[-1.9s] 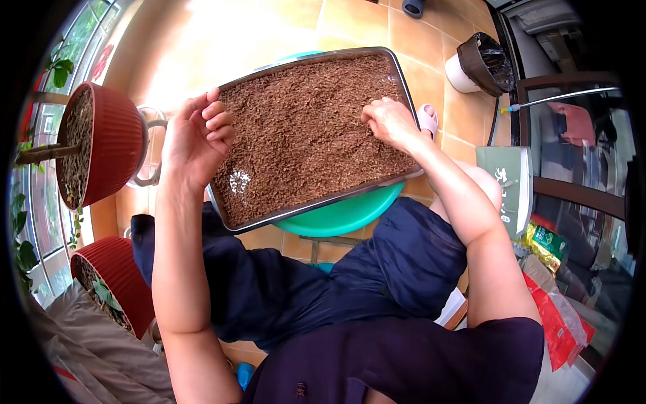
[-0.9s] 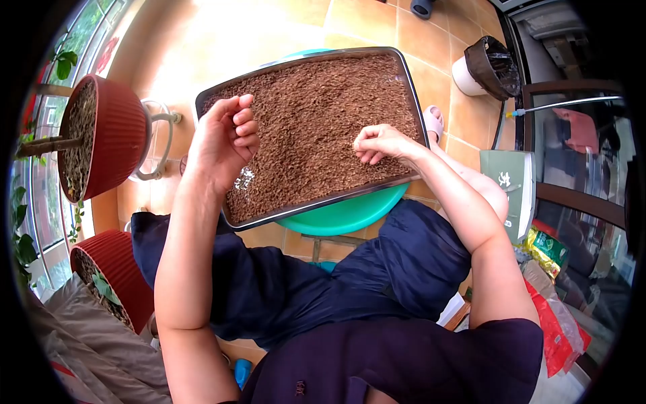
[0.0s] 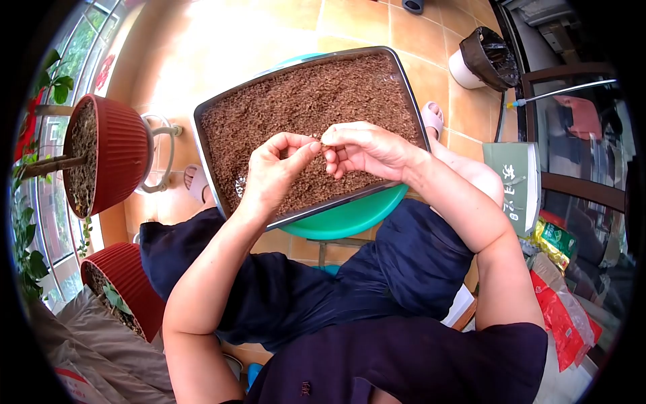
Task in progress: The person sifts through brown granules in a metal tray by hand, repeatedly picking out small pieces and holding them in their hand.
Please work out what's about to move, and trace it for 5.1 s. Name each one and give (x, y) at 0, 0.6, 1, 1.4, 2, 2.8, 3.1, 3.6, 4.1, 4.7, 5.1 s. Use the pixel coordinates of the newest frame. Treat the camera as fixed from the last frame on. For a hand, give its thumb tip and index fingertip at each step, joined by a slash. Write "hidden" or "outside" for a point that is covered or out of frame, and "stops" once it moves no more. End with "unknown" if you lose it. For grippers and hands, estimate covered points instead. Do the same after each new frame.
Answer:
handful of small brown bits: hidden hidden hidden hidden hidden hidden hidden hidden hidden (275, 158) (248, 154)
left hand: (316, 144)/(314, 145) (318, 142)/(313, 151) (312, 141)/(315, 149) (317, 144)/(316, 157) (312, 142)/(313, 151) (322, 159)/(319, 163) (322, 169)/(320, 171) (244, 139)/(250, 143) (234, 111)/(234, 143) (288, 132)/(292, 146) (257, 128)/(262, 140)
right hand: (329, 135)/(328, 148) (323, 138)/(315, 133) (321, 134)/(317, 137) (328, 134)/(318, 137) (328, 126)/(319, 132) (322, 141)/(319, 147) (327, 125)/(327, 138) (365, 165)/(363, 159) (355, 148)/(358, 149) (353, 128)/(355, 126) (350, 147)/(355, 143)

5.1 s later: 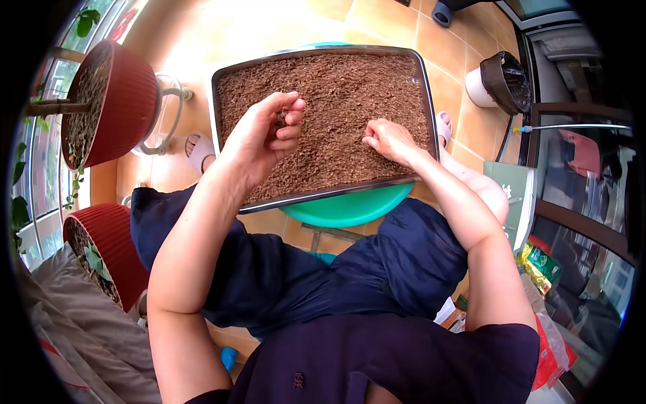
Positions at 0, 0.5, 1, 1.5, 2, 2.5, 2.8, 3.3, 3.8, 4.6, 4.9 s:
handful of small brown bits: (280, 119) (265, 119) (290, 138) (312, 156) (331, 171) (300, 158) (290, 154) (318, 149) (322, 140) (330, 122) (310, 115)
left hand: (295, 95)/(298, 108) (280, 94)/(284, 106) (337, 124)/(328, 136) (354, 150)/(353, 166) (342, 148)/(349, 161) (313, 131)/(309, 148) (304, 128)/(301, 145) (333, 128)/(337, 141) (364, 127)/(364, 133) (333, 104)/(334, 118) (295, 78)/(295, 98)
right hand: (367, 138)/(372, 136) (356, 132)/(359, 133) (352, 124)/(351, 126) (359, 158)/(362, 158) (353, 161)/(357, 159) (383, 107)/(378, 102) (370, 115)/(370, 114) (391, 111)/(380, 111) (376, 121)/(366, 118) (415, 90)/(412, 98) (388, 136)/(393, 134)

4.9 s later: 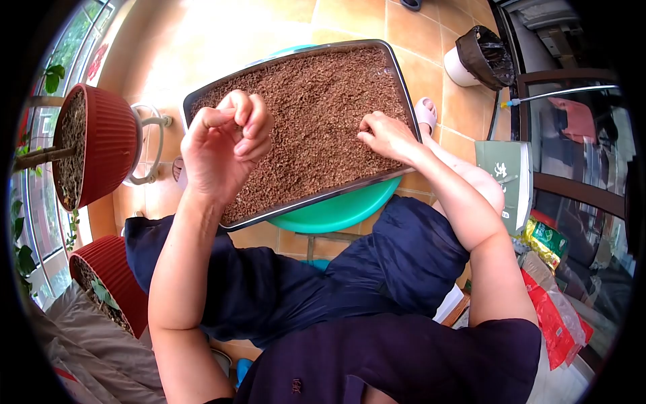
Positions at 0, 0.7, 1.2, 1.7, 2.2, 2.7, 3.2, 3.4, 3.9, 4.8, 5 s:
handful of small brown bits: (257, 137) (205, 134) (265, 154) (258, 149) (209, 126) (197, 126) (211, 129) (213, 132) (230, 136) (289, 157) (288, 159)
left hand: (230, 106)/(235, 125) (204, 98)/(216, 119) (280, 126)/(286, 141) (258, 125)/(271, 134) (210, 103)/(212, 114) (202, 103)/(213, 90) (217, 111)/(228, 95) (217, 113)/(231, 96) (238, 115)/(251, 102) (289, 134)/(309, 141) (292, 135)/(310, 143)
right hand: (361, 134)/(367, 131) (336, 115)/(338, 118) (329, 114)/(329, 116) (308, 121)/(297, 122) (283, 177)/(277, 160) (363, 89)/(360, 87) (343, 111)/(344, 107) (343, 114)/(347, 113) (343, 118)/(347, 117) (308, 148)/(312, 142) (322, 138)/(324, 131)

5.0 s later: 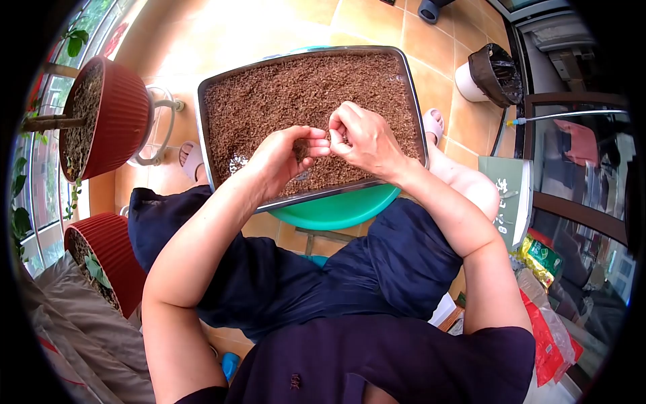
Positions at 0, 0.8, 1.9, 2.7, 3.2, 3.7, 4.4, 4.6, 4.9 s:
handful of small brown bits: (300, 149) (251, 125) (232, 122) (255, 127) (308, 153) (287, 135) (246, 100) (219, 89) hidden
left hand: (306, 127)/(323, 136) (257, 96)/(258, 111) (238, 95)/(238, 110) (264, 100)/(264, 115) (330, 125)/(330, 139) (324, 128)/(320, 139) (244, 85)/(260, 79) (211, 97)/(229, 76) (189, 69)/(198, 83)
right hand: (335, 131)/(338, 125) (345, 148)/(335, 135) (355, 118)/(361, 119) (349, 123)/(344, 125) (340, 125)/(328, 123) (333, 130)/(322, 127) (367, 153)/(373, 135) (330, 144)/(333, 114) (361, 141)/(351, 143)

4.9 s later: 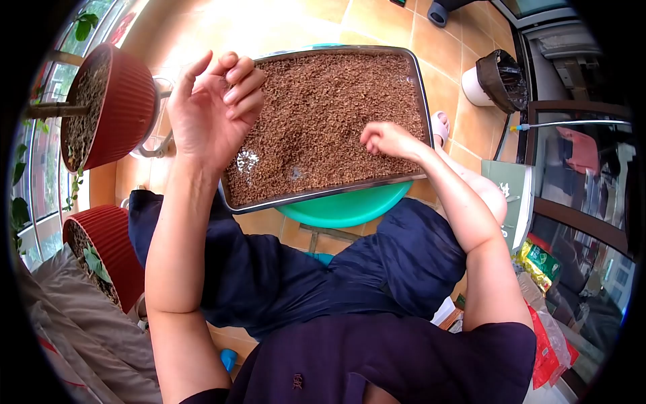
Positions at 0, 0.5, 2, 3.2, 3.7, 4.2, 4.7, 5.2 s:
handful of small brown bits: hidden hidden (244, 107) (318, 155) (327, 153) (274, 122) (260, 112) (264, 112)
left hand: (213, 55)/(222, 70) (232, 64)/(228, 90) (240, 86)/(243, 92) (325, 137)/(332, 146) (326, 130)/(338, 137) (277, 101)/(278, 112) (264, 91)/(267, 99) (267, 91)/(270, 99)
right hand: (372, 140)/(362, 142) (377, 127)/(361, 114) (366, 127)/(366, 123) (357, 150)/(360, 149) (352, 139)/(343, 135) (343, 126)/(349, 97) (392, 137)/(383, 129) (393, 138)/(387, 120)

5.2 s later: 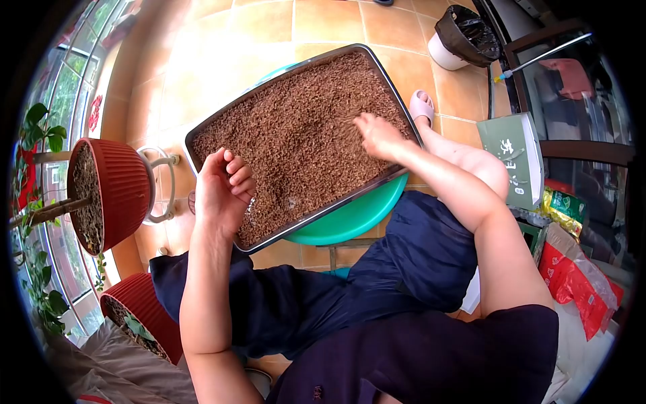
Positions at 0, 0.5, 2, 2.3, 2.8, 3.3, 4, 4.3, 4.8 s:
handful of small brown bits: (227, 170) (231, 168) (244, 172) (255, 174) (261, 176) (270, 181) (282, 187) (286, 190) (264, 191)
left hand: (224, 149)/(227, 157) (229, 148)/(231, 159) (242, 152)/(247, 163) (256, 153)/(260, 163) (262, 154)/(269, 164) (313, 164)/(307, 178) (314, 181)/(312, 187) (285, 165)/(294, 179) (264, 169)/(268, 180)
right hand: (370, 138)/(359, 123) (364, 119)/(358, 119) (344, 147)/(343, 144) (340, 153)/(338, 151) (335, 144)/(335, 143) (314, 173)/(315, 171) (322, 189)/(322, 185) (324, 158)/(325, 158) (320, 121)/(320, 120)

